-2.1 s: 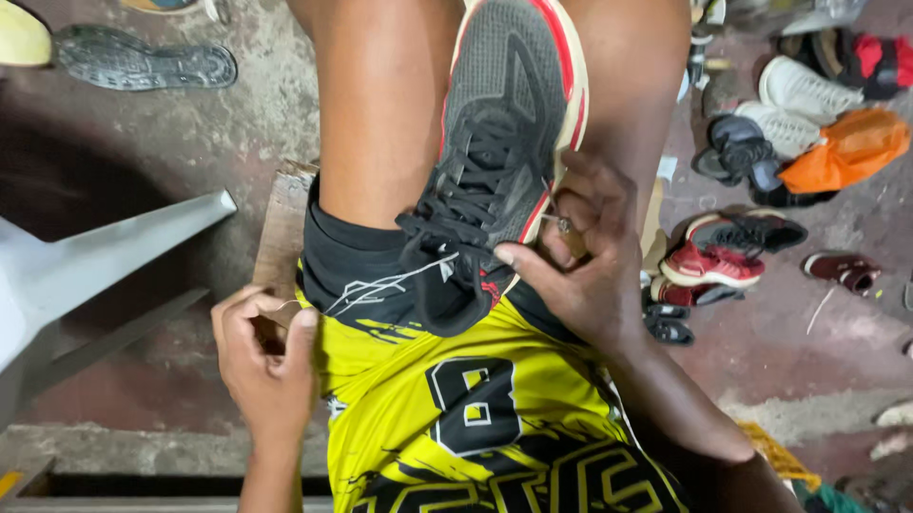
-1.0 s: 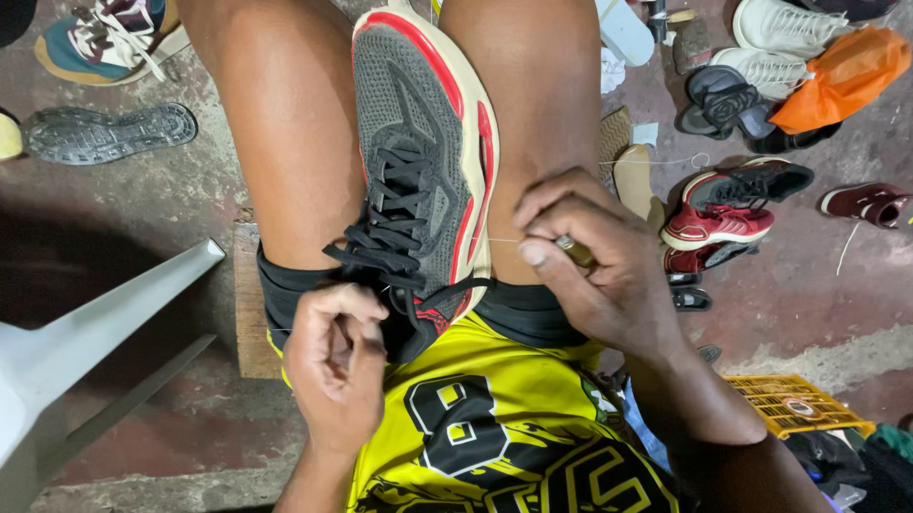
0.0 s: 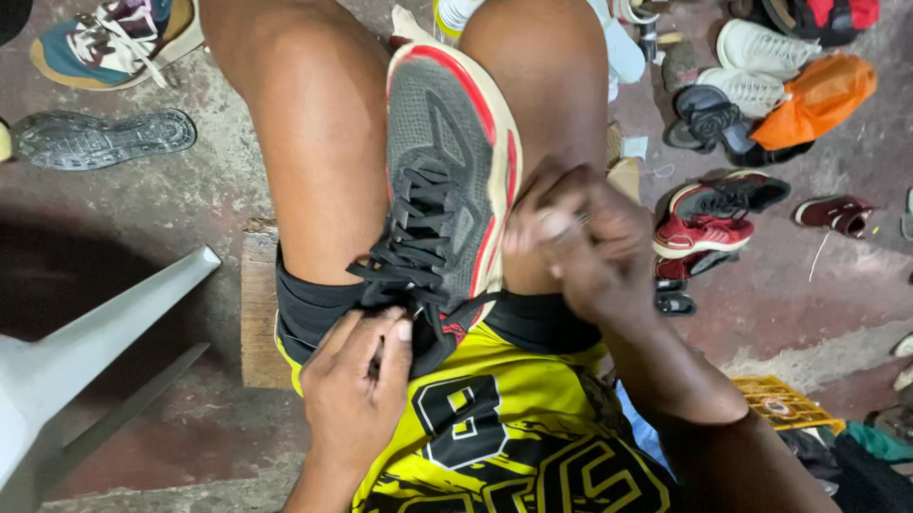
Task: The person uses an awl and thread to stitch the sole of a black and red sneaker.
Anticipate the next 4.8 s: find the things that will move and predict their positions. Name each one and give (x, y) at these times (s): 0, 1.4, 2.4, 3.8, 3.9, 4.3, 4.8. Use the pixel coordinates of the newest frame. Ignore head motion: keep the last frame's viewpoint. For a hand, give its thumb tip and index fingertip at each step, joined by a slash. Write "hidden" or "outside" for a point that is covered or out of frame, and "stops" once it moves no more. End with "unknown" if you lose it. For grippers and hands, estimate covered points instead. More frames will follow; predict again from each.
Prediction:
black and red sneaker: (445, 200) (489, 355) (558, 164) (640, 129) (628, 133) (602, 156) (579, 171)
stitching awl: hidden (607, 334) (651, 213) (670, 181) (668, 183) (660, 178) (645, 148)
white stitching thread: (418, 311) (681, 314) (726, 315) (726, 313) (723, 315) (716, 316) (703, 310)
left hand: (407, 327)/(402, 318) (419, 402)/(445, 359) (509, 182)/(534, 166) (674, 129)/(634, 98) (663, 127)/(627, 97) (644, 120)/(616, 110) (627, 96)/(603, 97)
right hand: (539, 219)/(539, 232) (577, 360)/(582, 345) (591, 206)/(623, 218) (629, 171)/(644, 187) (621, 172)/(643, 184) (620, 171)/(635, 186) (629, 152)/(602, 163)

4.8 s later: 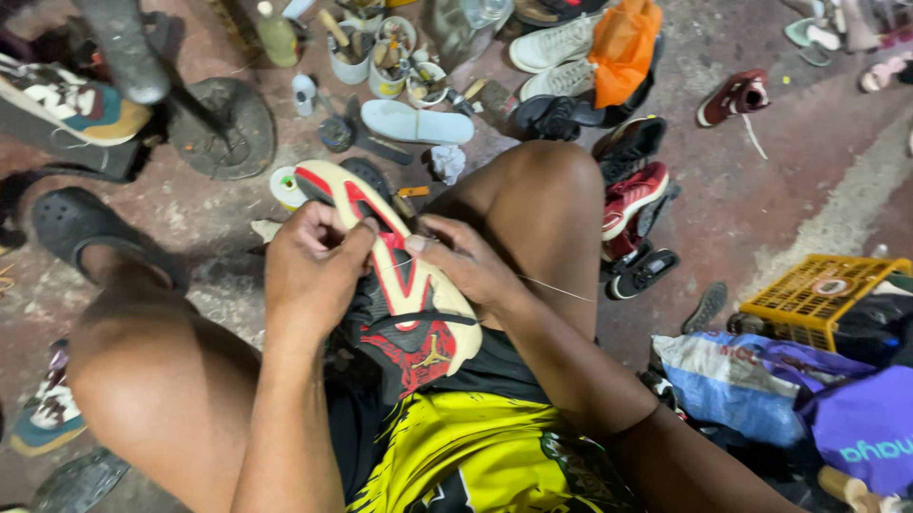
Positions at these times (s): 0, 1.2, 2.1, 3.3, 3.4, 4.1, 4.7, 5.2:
black and red sneaker: (391, 278) (370, 284) (363, 298) (310, 341) (310, 345) (314, 340) (297, 377) (318, 367)
stitching awl: (424, 228) (402, 243) (391, 251) (341, 306) (342, 306) (355, 300) (351, 334) (369, 325)
white stitching thread: (553, 288) (540, 289) (523, 288) (458, 327) (463, 327) (494, 330) (494, 344) (486, 325)
left hand: (370, 223)/(359, 235) (350, 230)/(341, 243) (357, 384)/(351, 386) (347, 381)/(353, 350) (345, 384)/(349, 350) (371, 381)/(341, 343) (335, 414)/(318, 391) (331, 435)/(319, 423)
right hand: (410, 242)/(413, 255) (386, 260)/(394, 270) (378, 265)/(368, 273) (332, 339)/(336, 325) (331, 339)/(342, 323) (338, 327)/(350, 319) (334, 373)/(357, 344) (349, 360)/(379, 340)

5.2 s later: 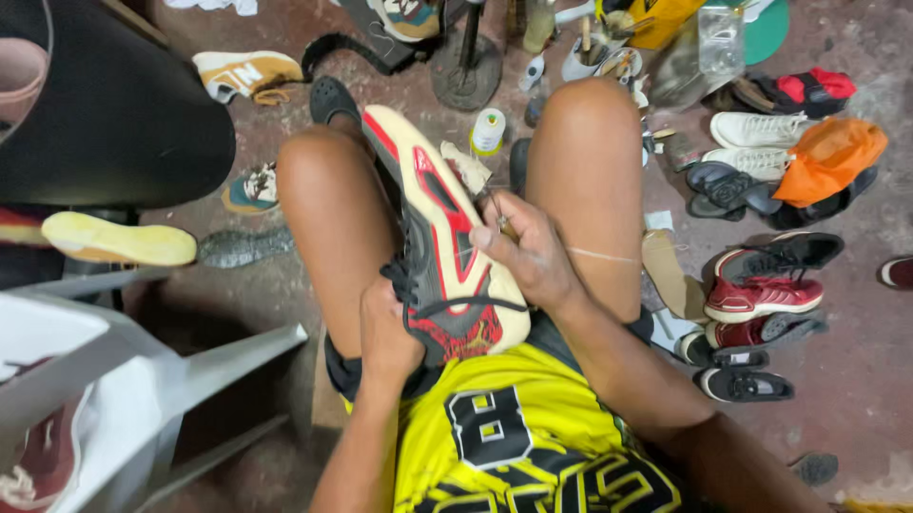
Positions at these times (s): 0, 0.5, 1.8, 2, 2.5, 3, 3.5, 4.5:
black and red sneaker: (442, 242) (445, 252) (459, 242) (456, 246) (452, 237) (442, 239) (448, 231) (451, 223)
stitching awl: (504, 224) (502, 237) (560, 256) (570, 259) (532, 262) (491, 242) (502, 234) (501, 244)
white stitching thread: (602, 256) (582, 262) (514, 236) (500, 223) (534, 194) (534, 194) (534, 194) hidden
left hand: (414, 306)/(410, 293) (407, 298)/(427, 278) (466, 292)/(468, 268) (459, 279)/(466, 264) (463, 276)/(468, 260) (468, 281)/(476, 269) (481, 280)/(492, 279) (484, 273)/(487, 294)
right hand: (478, 236)/(501, 244) (479, 246)/(497, 254) (601, 229)/(587, 215) (544, 254)/(529, 234) (515, 258)/(493, 238) (520, 269)/(492, 232) (532, 273)/(498, 237) (530, 246)/(513, 248)

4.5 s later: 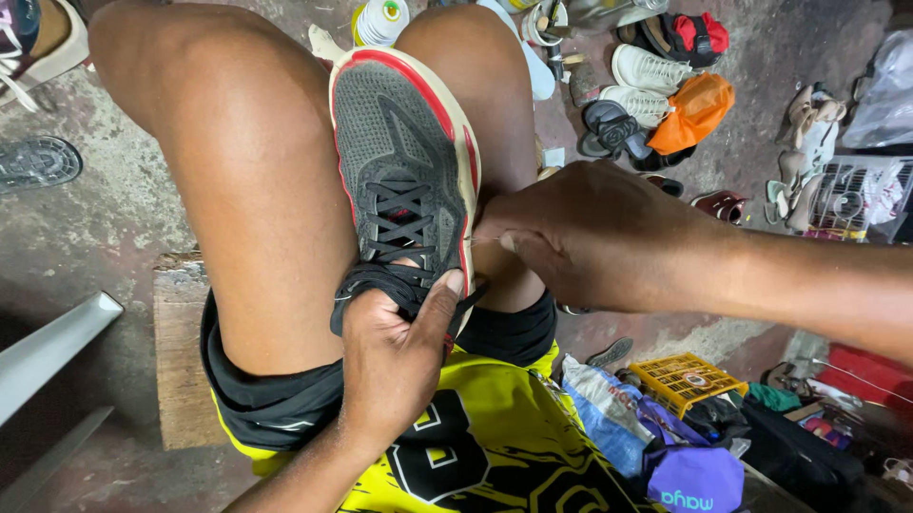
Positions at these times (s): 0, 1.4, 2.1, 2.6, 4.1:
black and red sneaker: (404, 192) (398, 182) (400, 193) (392, 207) (377, 201)
stitching awl: (482, 239) (468, 234) (474, 244) (520, 234) (509, 231)
white stitching thread: hidden hidden hidden (363, 337) (400, 333)
left hand: (456, 279)/(456, 307) (447, 272)/(453, 279) (435, 283)/(443, 259) (279, 414)/(299, 410) (389, 336)/(383, 365)
right hand: (527, 252)/(499, 249) (480, 235)/(474, 228) (518, 254)/(484, 234) (516, 241)/(496, 228) (489, 235)/(476, 226)

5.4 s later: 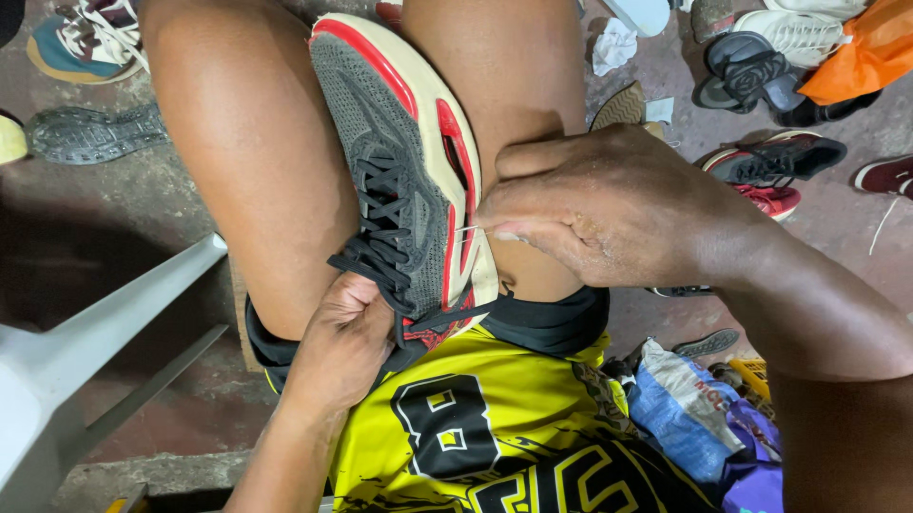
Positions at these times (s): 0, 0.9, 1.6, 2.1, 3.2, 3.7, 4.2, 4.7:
black and red sneaker: (407, 185) (412, 189) (396, 182) (402, 179) (420, 156) (407, 161) (411, 152) (419, 149)
stitching awl: (488, 228) (462, 234) (477, 228) (488, 224) (523, 227) (545, 245) (552, 238) (534, 231)
white stitching thread: (468, 242) (462, 247) (456, 233) (485, 225) (507, 223) (505, 213) stops
left hand: (403, 282)/(428, 245) (413, 286)/(408, 302) (400, 305)/(401, 328) (403, 305)/(407, 331) (477, 242)/(486, 197) (470, 241)/(474, 199) (476, 237)/(481, 194) (476, 246)/(478, 200)
right hand: (504, 242)/(479, 224) (519, 239)/(494, 228) (488, 248)/(481, 225) (479, 240)/(540, 221) (553, 242)/(528, 229) (553, 239)/(544, 265) (573, 241)/(562, 264) (582, 246)/(572, 243)

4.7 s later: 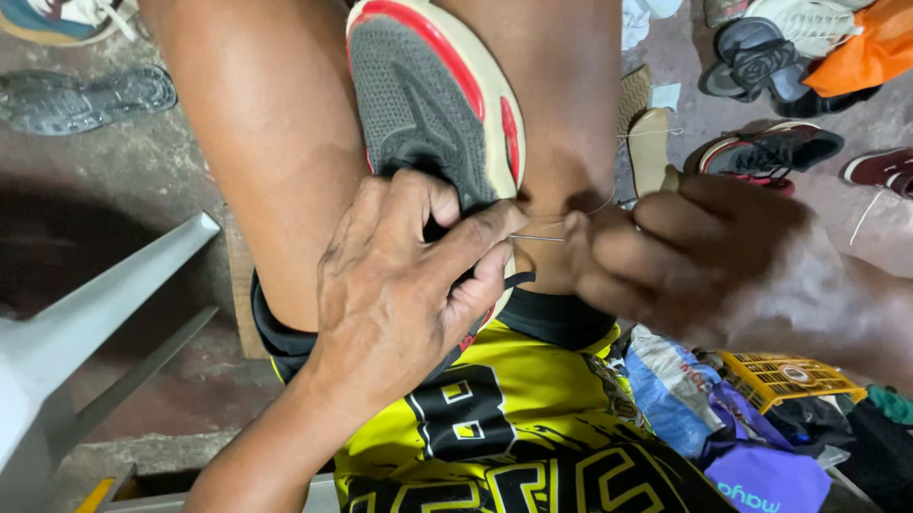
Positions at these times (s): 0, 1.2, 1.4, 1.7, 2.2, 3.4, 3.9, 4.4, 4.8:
black and red sneaker: (442, 154) (455, 170) (446, 187) (420, 190) (438, 178) (444, 214) (425, 205) (420, 205) (435, 210)
stitching awl: (553, 239) (554, 305) (594, 222) (610, 252) hidden (632, 242) (533, 251) (522, 245) (583, 291)
white stitching thread: (539, 224) (555, 235) (525, 245) (522, 270) (538, 216) (561, 246) (401, 330) (338, 335) (518, 266)
left hand: (498, 257)/(505, 211) (495, 251)/(492, 230) (463, 249)/(462, 240) (454, 288)/(474, 209) (540, 320)/(486, 151) (327, 364)/(336, 353) (408, 333)/(390, 359) (264, 369)/(254, 379) (410, 324)/(391, 309)
right hand: (603, 255)/(595, 254) (579, 306)/(565, 309) (542, 262)/(530, 219) (553, 276)/(566, 267) (603, 167)/(613, 165) (627, 257)/(609, 187) (459, 285)/(498, 182) (454, 278)/(490, 174) (540, 318)/(551, 191)

